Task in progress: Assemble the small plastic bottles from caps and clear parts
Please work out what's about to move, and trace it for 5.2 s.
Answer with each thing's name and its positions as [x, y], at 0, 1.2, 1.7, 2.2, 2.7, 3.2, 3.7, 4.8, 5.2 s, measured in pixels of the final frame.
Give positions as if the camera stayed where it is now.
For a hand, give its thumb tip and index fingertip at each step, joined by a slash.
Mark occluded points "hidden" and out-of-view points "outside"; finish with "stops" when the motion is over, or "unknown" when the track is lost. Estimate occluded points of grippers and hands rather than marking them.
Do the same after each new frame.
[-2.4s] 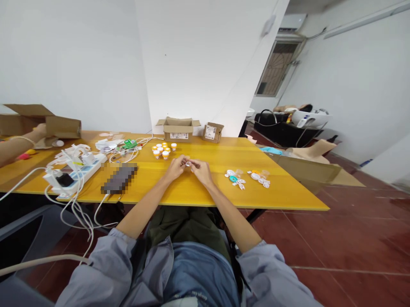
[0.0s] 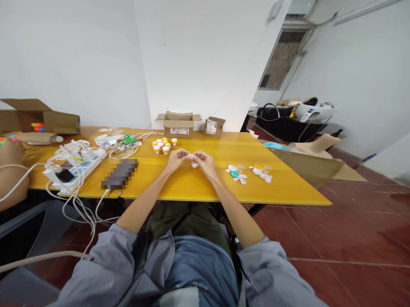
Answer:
left hand: [192, 157]/[189, 156] [191, 155]/[190, 155] [190, 155]/[190, 155] [190, 155]/[189, 156] [190, 156]/[189, 156] [192, 156]/[189, 156] [191, 157]/[190, 155] [192, 155]/[191, 155] [183, 162]/[183, 161]

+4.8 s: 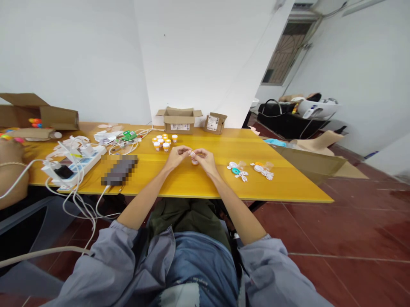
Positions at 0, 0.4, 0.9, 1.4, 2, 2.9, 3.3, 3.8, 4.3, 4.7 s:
left hand: [193, 152]/[191, 152] [183, 159]/[184, 157] [181, 155]/[184, 157] [186, 150]/[186, 153] [194, 153]/[190, 153] stops

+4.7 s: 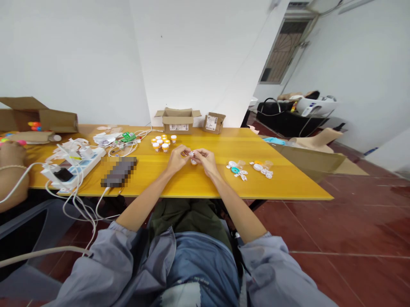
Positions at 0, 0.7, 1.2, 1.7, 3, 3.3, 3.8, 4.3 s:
right hand: [192, 151]/[193, 154] [189, 155]/[191, 154] [189, 154]/[190, 155] [190, 152]/[192, 154] [189, 152]/[191, 154] [190, 152]/[191, 153] [188, 154]/[186, 150] [194, 150]/[191, 149]

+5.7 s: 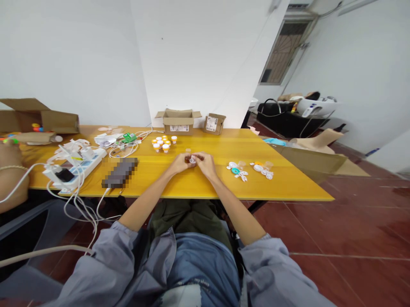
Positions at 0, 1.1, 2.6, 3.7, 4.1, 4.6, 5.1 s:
left hand: [197, 165]/[194, 163] [196, 165]/[195, 163] [196, 165]/[193, 164] [195, 157]/[192, 153] [195, 158]/[193, 153] [196, 160]/[194, 154] [195, 157]/[192, 153]
right hand: [191, 158]/[188, 157] [190, 158]/[188, 158] [190, 158]/[189, 158] [191, 152]/[193, 154] [192, 150]/[192, 155] [192, 149]/[191, 157] [190, 152]/[189, 156]

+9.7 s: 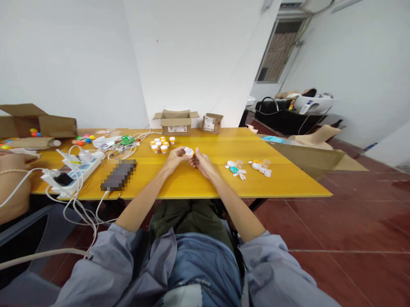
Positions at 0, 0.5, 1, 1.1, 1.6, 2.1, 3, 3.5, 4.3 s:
white bottle cap: [188, 152] [180, 145] [180, 150] [181, 152] [185, 155] stops
small clear bottle body: [190, 156] [180, 150] [180, 153] [181, 155] [183, 156] stops
left hand: [192, 157]/[189, 151] [184, 150]/[181, 146] [186, 154]/[179, 150] [187, 156]/[180, 151] [191, 160]/[187, 154] [190, 154]/[190, 153] [190, 154]/[190, 151] [190, 155]/[190, 152] [186, 148]/[185, 157]
right hand: [191, 148]/[190, 159] [189, 155]/[189, 151] [187, 156]/[185, 151] [189, 153]/[189, 150] [188, 153]/[191, 149] [186, 155]/[188, 151] [186, 154]/[187, 156] [186, 154]/[187, 156] [185, 158]/[186, 153]

